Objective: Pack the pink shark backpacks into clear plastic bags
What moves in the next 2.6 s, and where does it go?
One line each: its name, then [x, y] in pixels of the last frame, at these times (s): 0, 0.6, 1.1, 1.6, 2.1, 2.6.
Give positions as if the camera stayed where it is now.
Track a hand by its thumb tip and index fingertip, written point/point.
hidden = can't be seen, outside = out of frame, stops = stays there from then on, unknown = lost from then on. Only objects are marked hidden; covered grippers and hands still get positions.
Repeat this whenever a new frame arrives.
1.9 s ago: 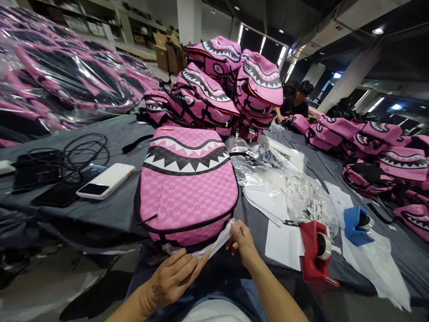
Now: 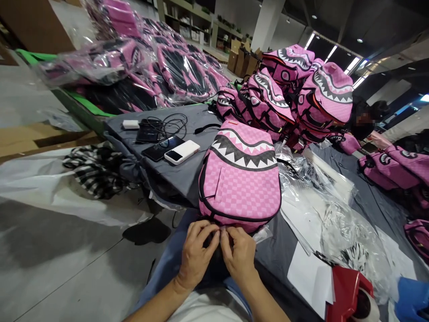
white tissue handle wrap: [231, 233] [235, 234] [227, 239] [237, 246] [248, 245] [251, 240]
left hand: [215, 230]/[216, 230] [213, 233]/[222, 226] [206, 233]/[223, 241] [212, 247]/[219, 248] [251, 242]/[233, 259] [247, 255]/[231, 259]
right hand: [225, 229]/[223, 240] [227, 233]/[219, 233] [225, 244]/[220, 246] [235, 270]/[232, 265] [269, 237]/[260, 240] [269, 231]/[261, 234]

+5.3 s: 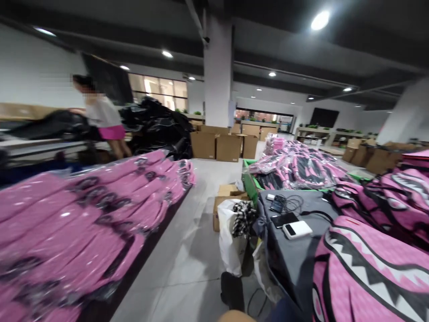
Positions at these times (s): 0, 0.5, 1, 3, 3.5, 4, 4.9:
pink shark backpack: hidden hidden [374, 306] hidden hidden outside [387, 305]

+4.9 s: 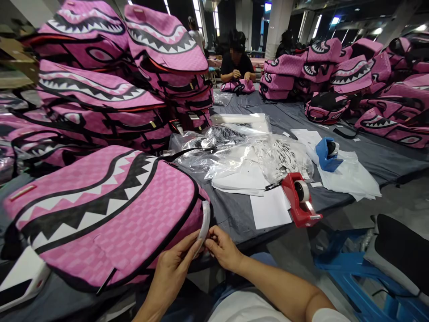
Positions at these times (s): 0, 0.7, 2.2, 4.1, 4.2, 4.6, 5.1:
pink shark backpack: [111, 215] [114, 216] [133, 196] hidden [139, 229] [123, 239] [123, 239]
white tissue handle wrap: [204, 224] [206, 221] [213, 204] outside stops
translucent white tissue sheet: [270, 207] [270, 207] [268, 206] [234, 249] [229, 256] [222, 279] [226, 274]
left hand: [202, 245]/[204, 232] [200, 243]/[201, 226] [207, 236]/[205, 216] unknown
right hand: [203, 241]/[207, 242] [205, 250]/[205, 249] [259, 215]/[262, 214] [244, 231]/[249, 228] [238, 227]/[247, 228] [192, 266]/[213, 256] [217, 253]/[225, 253]

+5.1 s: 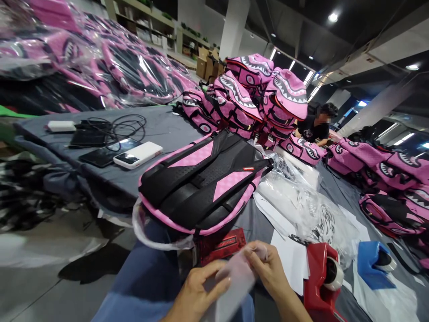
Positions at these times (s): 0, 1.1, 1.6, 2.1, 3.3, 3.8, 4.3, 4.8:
translucent white tissue sheet: [235, 282] [270, 280] [225, 269] hidden [204, 251] [198, 254] [189, 254] [194, 252]
red and black hang tag: [223, 245] [191, 261] [201, 260] [209, 299] [198, 270] [192, 280] hidden hidden
left hand: [229, 283]/[229, 281] [191, 264]/[203, 266] [211, 256]/[208, 245] [212, 273]/[216, 272] [195, 244]/[197, 245] [199, 238]/[200, 236] [195, 248]/[193, 245] [198, 246]/[197, 245]
right hand: [249, 254]/[244, 262] [269, 258]/[271, 264] [240, 236]/[241, 243] unknown

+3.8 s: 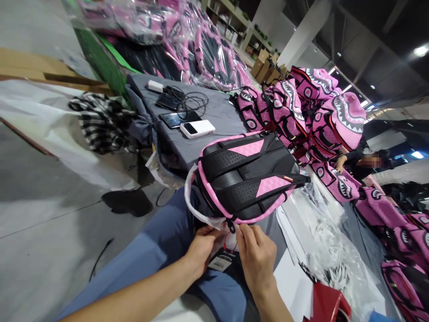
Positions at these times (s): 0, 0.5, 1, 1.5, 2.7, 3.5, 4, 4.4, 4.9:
translucent white tissue sheet: [227, 240] [218, 235] [221, 236] [222, 238] [224, 240] [228, 246] [230, 246] [235, 245] [221, 231]
red and black hang tag: [221, 262] hidden hidden hidden [216, 251] hidden hidden hidden hidden
left hand: [230, 225]/[227, 222] [225, 233]/[220, 228] [226, 232]/[223, 230] [224, 228]/[221, 227] [226, 230]/[226, 227] [219, 231]/[218, 228] [228, 232]/[226, 228] [232, 231]/[230, 225] unknown
right hand: [242, 227]/[239, 227] [223, 232]/[219, 228] [221, 239]/[218, 238] [232, 228]/[229, 231] [231, 230]/[226, 238] [240, 232]/[240, 235] [244, 231]/[240, 232] [247, 230]/[242, 233] [231, 226]/[227, 236]

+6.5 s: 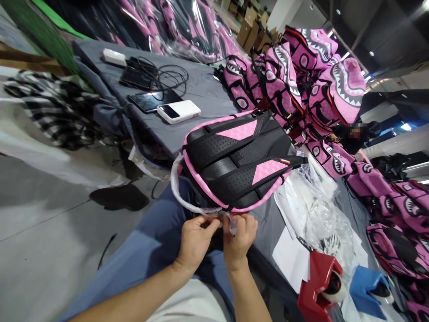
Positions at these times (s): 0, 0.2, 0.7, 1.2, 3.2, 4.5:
right hand: [230, 215]/[231, 220] [230, 215]/[225, 223] [220, 223]/[221, 227] [228, 216]/[226, 225] [283, 273]/[272, 281] [229, 225]/[224, 226]

